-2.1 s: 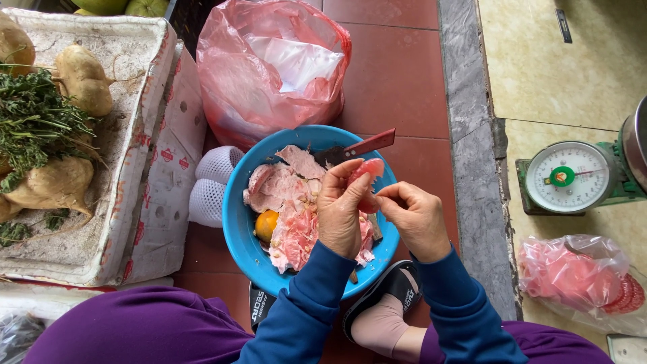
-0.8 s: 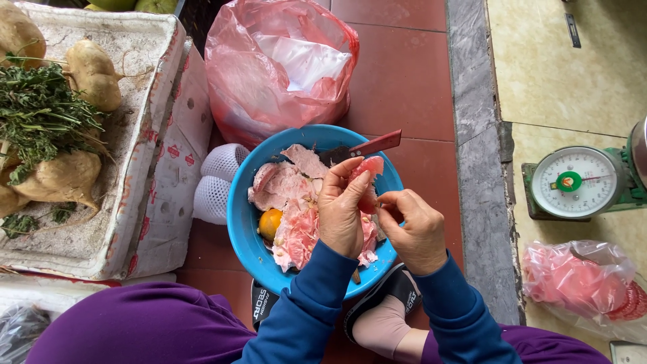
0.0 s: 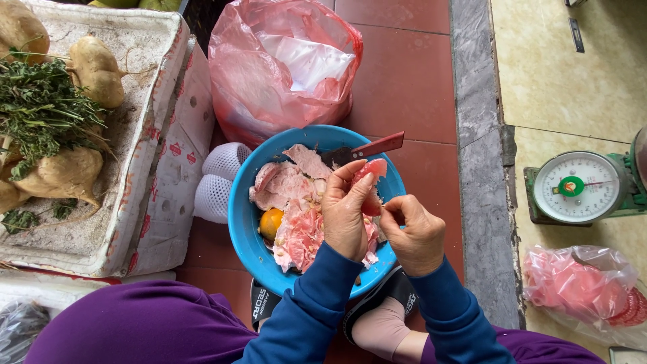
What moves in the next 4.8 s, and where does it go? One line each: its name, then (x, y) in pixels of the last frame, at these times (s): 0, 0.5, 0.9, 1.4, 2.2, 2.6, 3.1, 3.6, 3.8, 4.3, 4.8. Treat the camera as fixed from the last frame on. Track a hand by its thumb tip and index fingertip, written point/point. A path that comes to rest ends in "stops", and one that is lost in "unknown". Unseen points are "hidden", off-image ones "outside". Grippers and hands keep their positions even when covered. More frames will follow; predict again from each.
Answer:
left hand: (374, 176)/(362, 162) (377, 180)/(367, 166) (371, 176)/(364, 164) (369, 175)/(362, 164) (366, 177)/(360, 169) (366, 175)/(358, 167) (368, 176)/(361, 169) (366, 176)/(360, 168) (364, 174)/(356, 167) (366, 175)/(358, 166) (361, 176)/(359, 170)
right hand: (388, 207)/(387, 210) (382, 207)/(379, 206) (396, 205)/(395, 207) (384, 206)/(382, 211) (390, 201)/(389, 211) (391, 209)/(385, 207) (395, 205)/(399, 208) (405, 200)/(404, 193) (393, 207)/(393, 196) (400, 201)/(396, 188) (363, 215)/(360, 207)

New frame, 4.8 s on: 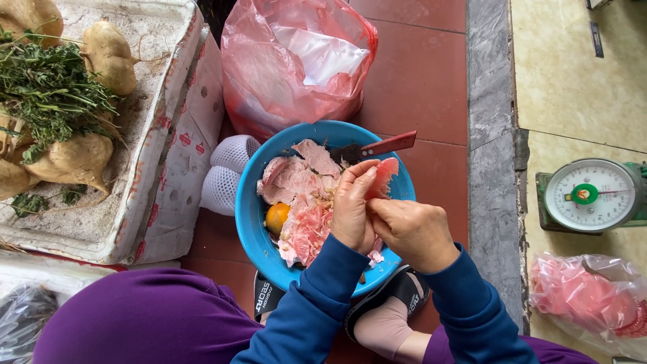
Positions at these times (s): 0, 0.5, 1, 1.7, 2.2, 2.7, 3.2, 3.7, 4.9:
peeled pink pomelo segment: (381, 182) (372, 182) (369, 175) (361, 172) (348, 170) (352, 184) (363, 182) (381, 189) (392, 196)
small knife with brown wooden handle: hidden (358, 269) (358, 269) (358, 269) (366, 251) (371, 239) (447, 229) (422, 283) (422, 267)
left hand: (372, 173)/(371, 166) (362, 166)/(360, 159) (355, 158)/(354, 150) (342, 156)/(344, 147) (329, 152)/(340, 147) (330, 156)/(349, 143) (343, 148)/(365, 144) (358, 153)/(377, 153) (374, 166)/(378, 159)
right hand: (373, 212)/(371, 204) (392, 220)/(388, 222) (394, 226)/(393, 218) (419, 206)/(409, 202) (354, 248)/(357, 235) (375, 253)/(375, 231) (452, 230)/(443, 212) (406, 292)/(419, 248) (400, 264)/(408, 228)

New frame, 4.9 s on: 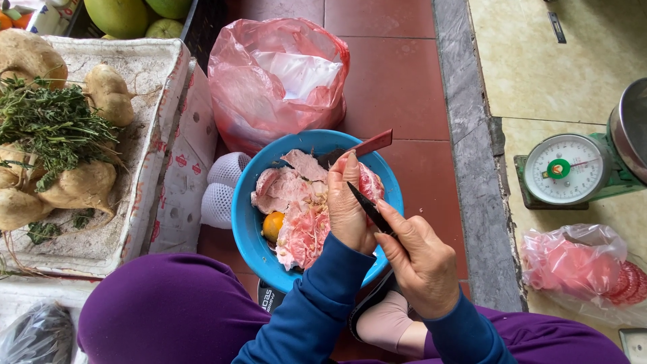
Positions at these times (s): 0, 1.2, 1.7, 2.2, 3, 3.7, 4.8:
peeled pink pomelo segment: (368, 185) (367, 180) (374, 189) (372, 183) (388, 186) (394, 194) (388, 190)
small knife with brown wooden handle: (382, 223) (383, 212) (439, 204) (395, 227) (405, 214) (498, 200) (461, 234)
left hand: (348, 161)/(352, 156) (350, 160)/(349, 145) (361, 161)/(360, 141) (353, 164)/(352, 136) (374, 180)/(367, 148) (379, 176)/(382, 145) (375, 172)/(373, 142)
right hand: (379, 239)/(380, 206) (378, 237)/(383, 196) (440, 210)/(430, 179) (400, 249)/(406, 198) (406, 239)/(406, 198) (495, 204)/(482, 171) (471, 244)/(450, 210)

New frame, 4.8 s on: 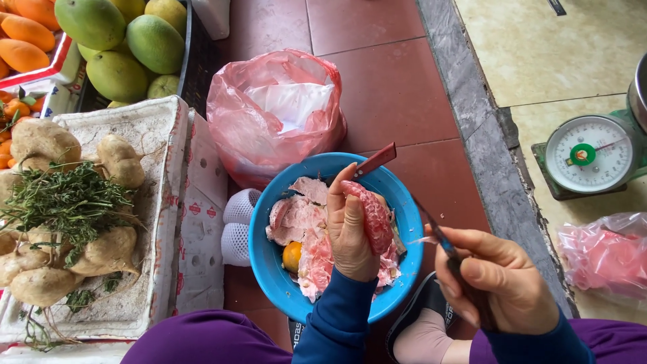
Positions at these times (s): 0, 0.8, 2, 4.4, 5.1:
peeled pink pomelo segment: (373, 215) (360, 216) (352, 215) (345, 231) (418, 217)
small knife with brown wooden handle: (453, 257) (415, 248) (417, 231) hidden hidden
left hand: (354, 200)/(352, 168) (338, 201)/(339, 170) (327, 194)/(330, 170) (319, 204)/(323, 185) (413, 198)/(413, 171)
right hand: (466, 265)/(439, 230) (416, 243)/(397, 208) (419, 230)/(403, 196) (374, 241)/(371, 238) (416, 219)/(418, 197)

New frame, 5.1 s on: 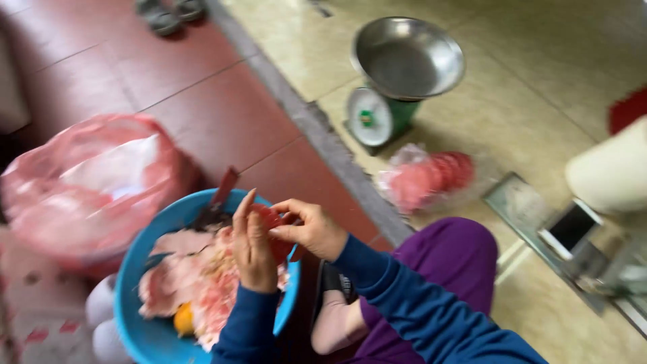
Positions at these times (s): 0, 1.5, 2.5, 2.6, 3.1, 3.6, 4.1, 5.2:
peeled pink pomelo segment: (273, 229) (436, 153) (432, 182) (427, 186) (434, 198) (448, 180) (431, 195) (439, 192)
clear plastic bag of pomelo segments: (430, 179) (432, 169) (429, 169) (429, 168) (424, 168) (421, 166) (420, 168) (411, 174)
left hand: (255, 216)/(251, 192) (404, 180)/(384, 145) (411, 193)/(387, 155) (410, 193)/(386, 156) (406, 195)/(395, 161) (401, 196)/(400, 166) (399, 200)/(397, 166) (400, 210)/(408, 214)
right hand: (272, 231)/(271, 210) (429, 154)/(441, 149) (427, 187)/(434, 172) (427, 191)/(431, 177) (440, 206)/(436, 191) (443, 187)/(457, 171) (432, 201)/(434, 189) (436, 198)/(445, 185)

